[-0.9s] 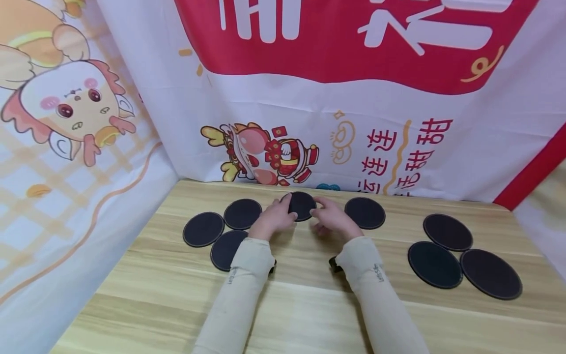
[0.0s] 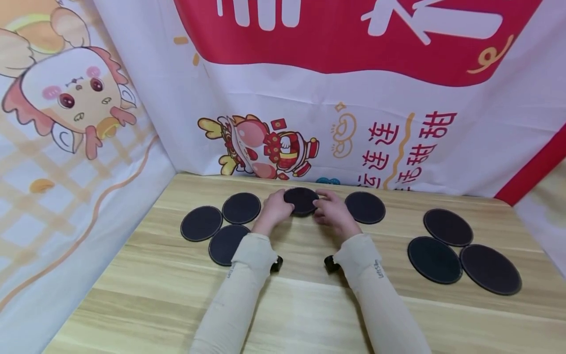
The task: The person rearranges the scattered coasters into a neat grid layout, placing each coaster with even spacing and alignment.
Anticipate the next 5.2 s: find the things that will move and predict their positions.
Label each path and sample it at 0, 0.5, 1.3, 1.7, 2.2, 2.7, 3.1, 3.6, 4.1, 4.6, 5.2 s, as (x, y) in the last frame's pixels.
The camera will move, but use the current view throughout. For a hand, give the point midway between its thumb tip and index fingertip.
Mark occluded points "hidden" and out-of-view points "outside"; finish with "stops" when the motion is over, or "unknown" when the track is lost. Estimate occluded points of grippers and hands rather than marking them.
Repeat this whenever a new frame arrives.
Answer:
black round coaster: (301, 200) (310, 196) (303, 193) (300, 201) (295, 216) (293, 222) stops
left hand: (285, 196) (295, 199) (285, 189) (282, 197) (277, 211) (275, 216) (274, 217) (273, 218) (273, 218) (280, 207) (343, 206)
right hand: (311, 195) (322, 193) (315, 190) (311, 197) (305, 211) (302, 219) (301, 221) (299, 224) (302, 222) (343, 210) (380, 205)

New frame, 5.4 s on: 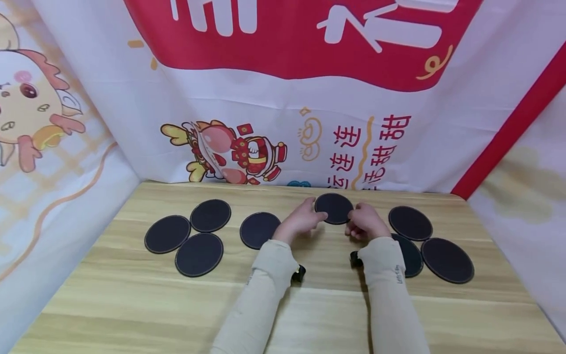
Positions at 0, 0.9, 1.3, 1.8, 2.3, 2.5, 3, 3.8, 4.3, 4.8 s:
black round coaster: (333, 208) (335, 207) (333, 199) (326, 192) (320, 209) (316, 214) (310, 219) (305, 226) stops
left hand: (317, 204) (314, 200) (313, 198) (304, 189) (301, 206) (298, 209) (292, 215) (288, 223) (285, 220) (283, 218)
right hand: (350, 208) (345, 204) (344, 195) (335, 186) (331, 205) (327, 209) (321, 215) (317, 223) stops

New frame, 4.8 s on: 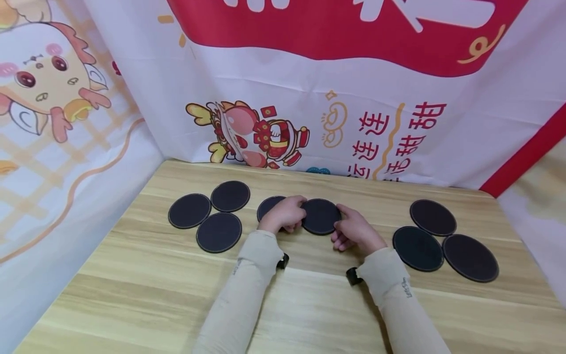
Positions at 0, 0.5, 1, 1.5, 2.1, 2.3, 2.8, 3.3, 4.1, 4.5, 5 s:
dark green round coaster: (418, 249) (418, 249) (418, 249) (418, 249) (410, 250) (409, 249) (400, 239) (378, 211) (363, 208) (361, 211) (360, 214)
left hand: (302, 205) (299, 203) (311, 202) (380, 231) (395, 235) (392, 233) (380, 224) (358, 202) (346, 201) (344, 204) (344, 208)
right hand: (331, 213) (327, 213) (349, 199) (418, 239) (420, 251) (423, 251) (414, 236) (393, 207) (377, 205) (374, 207) (373, 211)

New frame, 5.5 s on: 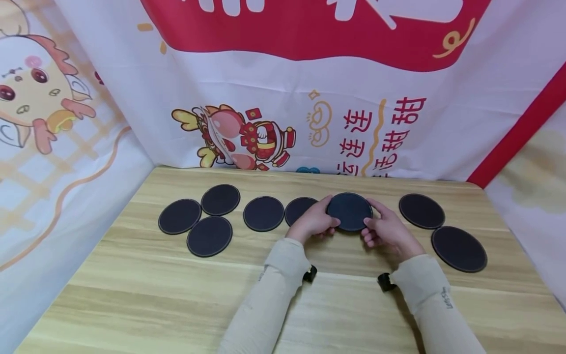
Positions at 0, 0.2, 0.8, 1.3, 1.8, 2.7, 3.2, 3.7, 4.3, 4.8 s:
black round coaster: (422, 211) (422, 211) (422, 211) (422, 211) (422, 211) (410, 207) (407, 211) (406, 209) (401, 194) (398, 202)
left hand: (331, 207) (329, 207) (328, 210) (328, 210) (330, 209) (348, 210) (391, 204) (384, 200) (377, 189) (379, 200)
right hand: (362, 208) (362, 210) (360, 212) (367, 218) (372, 216) (399, 216) (409, 221) (415, 213) (414, 195) (412, 196)

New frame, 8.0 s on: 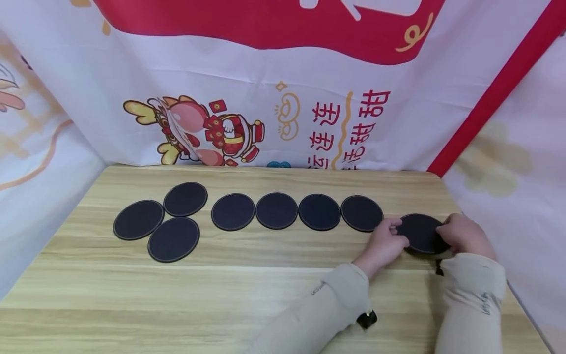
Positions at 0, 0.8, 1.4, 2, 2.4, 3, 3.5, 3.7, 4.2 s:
black round coaster: (422, 234) (410, 193) (330, 196) (259, 235) (225, 260) (220, 263) stops
left hand: (400, 232) (381, 188) (302, 188) (235, 225) (204, 252) (198, 257) stops
right hand: (437, 230) (422, 185) (343, 184) (271, 230) (237, 252) (237, 258) (240, 256) (248, 254) (244, 263)

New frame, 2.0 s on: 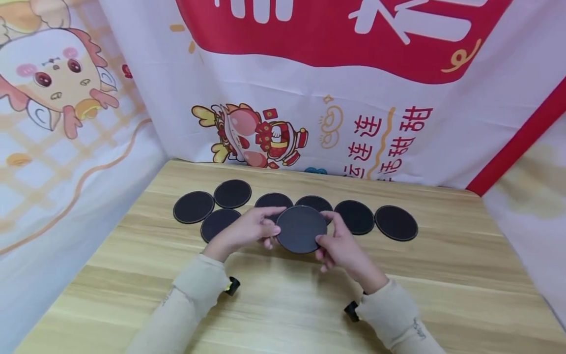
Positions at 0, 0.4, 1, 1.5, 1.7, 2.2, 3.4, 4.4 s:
black round coaster: (302, 229) (269, 249) (263, 252) (263, 253) stops
left hand: (280, 218) (251, 240) (244, 244) (245, 245) (244, 245) (244, 244) (212, 224) (202, 221)
right hand: (313, 225) (281, 243) (279, 249) (281, 248) (289, 246) (285, 254) (241, 225) (231, 213)

